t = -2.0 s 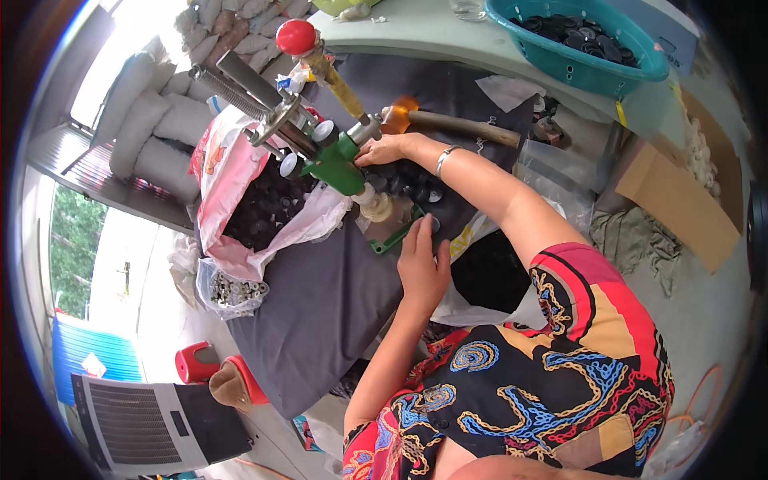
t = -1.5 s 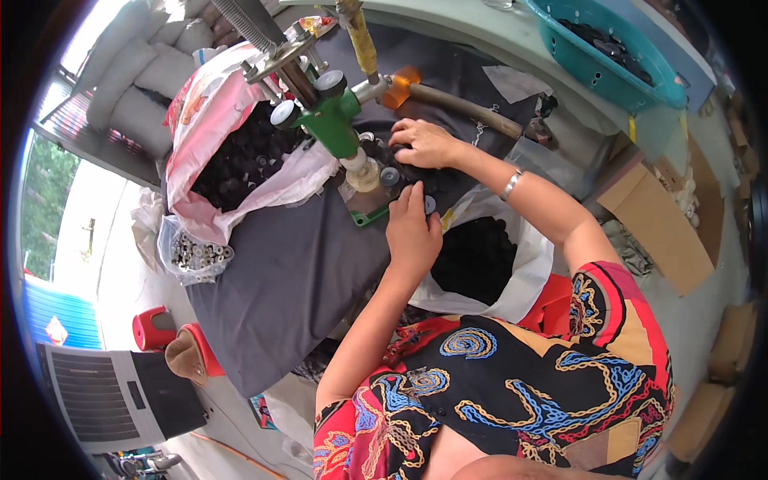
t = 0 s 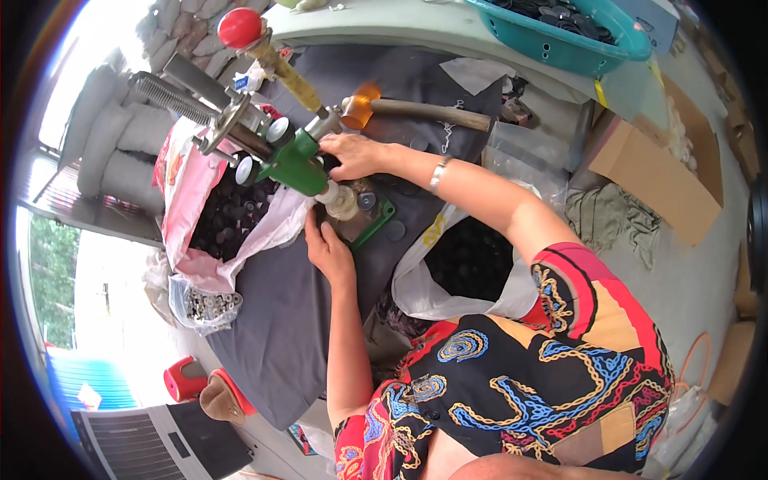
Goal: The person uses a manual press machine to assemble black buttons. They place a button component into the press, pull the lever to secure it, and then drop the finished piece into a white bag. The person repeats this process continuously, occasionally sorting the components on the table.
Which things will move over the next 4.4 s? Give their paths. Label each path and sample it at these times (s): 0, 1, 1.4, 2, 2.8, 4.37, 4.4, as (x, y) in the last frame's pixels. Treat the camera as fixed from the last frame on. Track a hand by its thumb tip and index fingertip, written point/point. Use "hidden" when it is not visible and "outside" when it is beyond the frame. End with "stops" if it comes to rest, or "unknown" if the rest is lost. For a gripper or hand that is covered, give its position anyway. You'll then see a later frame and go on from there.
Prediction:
small pile of black buttons: (340, 164) (402, 178) (401, 191) hidden hidden hidden hidden
left hand: (321, 223)/(310, 208) (337, 229)/(326, 213) (402, 227)/(388, 201) (420, 268)/(426, 253) (342, 306)/(339, 297) (229, 270)/(220, 261) (228, 257)/(218, 248)
right hand: (330, 176)/(315, 156) (383, 149)/(378, 145) (405, 189)/(396, 184) (409, 211)/(399, 195) (372, 235)/(366, 226) (252, 218)/(250, 204) (250, 207)/(250, 191)

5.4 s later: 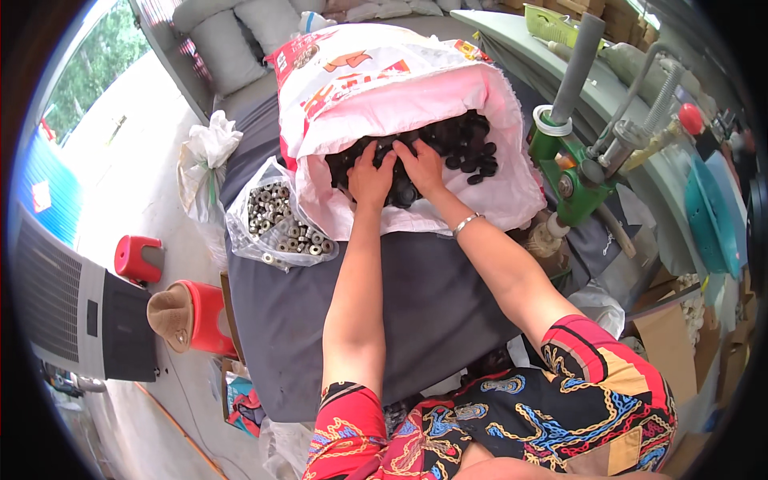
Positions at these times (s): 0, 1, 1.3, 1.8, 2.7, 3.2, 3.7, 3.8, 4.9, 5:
handful of black button shells: (396, 178) (356, 271) (368, 284) (384, 284) (380, 306) (357, 333) (386, 332) stops
left hand: (392, 153)/(373, 143) (353, 276)/(339, 262) (343, 299)/(334, 283) (339, 305)/(329, 284) (319, 349)/(315, 327) (287, 331)/(285, 312) (304, 306)/(295, 293) (295, 297)/(286, 289) (314, 342)/(304, 331) (308, 344)/(298, 334)
right hand: (395, 143)/(403, 145) (363, 271)/(364, 252) (388, 283)/(391, 262) (382, 202)/(380, 193) (421, 314)/(401, 285) (394, 339)/(374, 324) (389, 337)/(366, 326) (392, 335)/(369, 325) (322, 322)/(308, 311) (323, 321)/(310, 312)

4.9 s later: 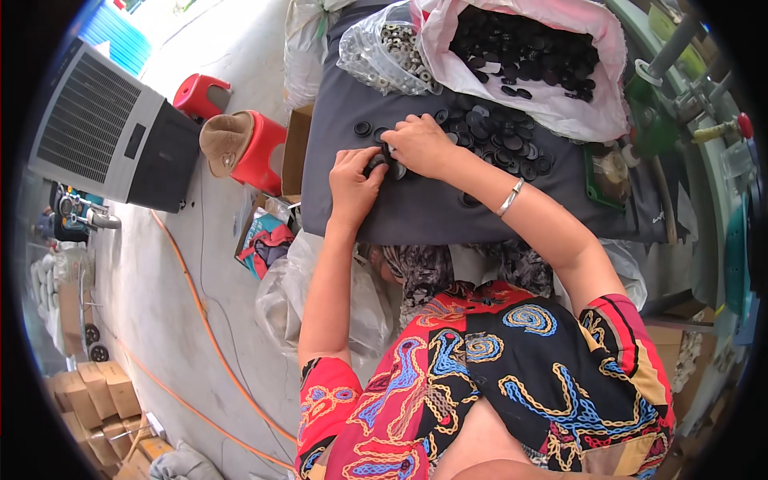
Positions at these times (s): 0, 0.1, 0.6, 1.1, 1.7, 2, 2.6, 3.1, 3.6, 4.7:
black button shell: (376, 162) (365, 166) (345, 153) (343, 150) (343, 150) (343, 150) (343, 150) (343, 150) hidden (343, 153)
black button shell: (398, 170) (398, 170) (398, 170) (387, 173) (373, 175) (369, 176) (362, 178) (355, 180) stops
left hand: (382, 166)/(377, 151) (376, 165)/(370, 152) (350, 150)/(347, 143) (398, 178)/(396, 166) (371, 155)/(368, 146) (380, 172)/(379, 153) (378, 160)/(378, 142) (411, 193)/(415, 180) (367, 180)/(368, 159) (337, 154)/(335, 149)
right hand: (395, 153)/(386, 139) (396, 153)/(387, 141) (396, 118)/(398, 119) (398, 114)/(399, 114) (415, 164)/(413, 148) (407, 158)/(408, 142) (384, 132)/(382, 120) (433, 159)/(424, 141) (410, 141)/(411, 136) (417, 129)/(417, 121)

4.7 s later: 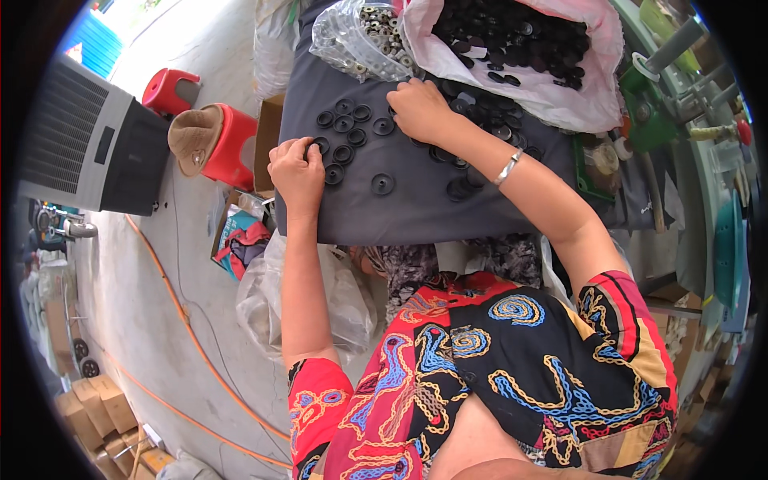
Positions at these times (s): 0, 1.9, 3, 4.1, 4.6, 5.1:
left hand: (313, 146)/(311, 140) (310, 140)/(311, 137) (310, 141)/(310, 137) (403, 173)/(398, 141) (423, 179)/(424, 150) (434, 176)/(436, 153)
right hand: (398, 116)/(399, 108) (420, 133)/(418, 132) (409, 124)/(412, 113) (435, 122)/(436, 112) (446, 147)/(438, 133) (457, 147)/(445, 138)

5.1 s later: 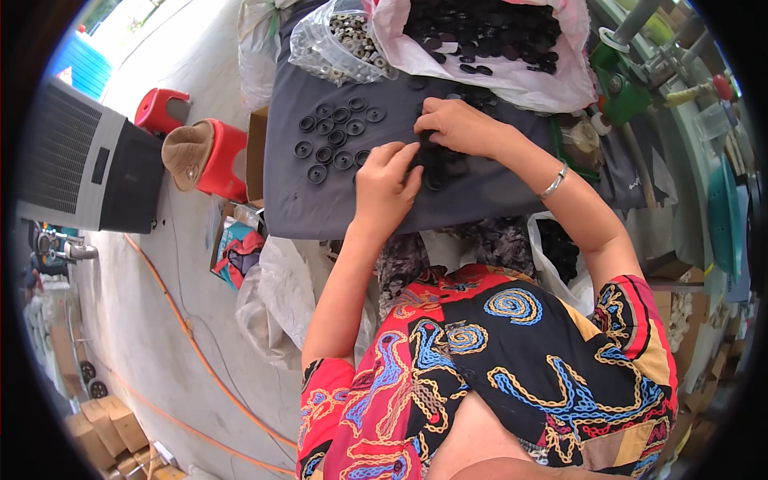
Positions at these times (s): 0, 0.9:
black button shell: (425, 136) (383, 131)
left hand: (413, 168)/(412, 145) (314, 174)/(304, 162)
right hand: (435, 140)/(423, 131) (385, 124)/(378, 124)

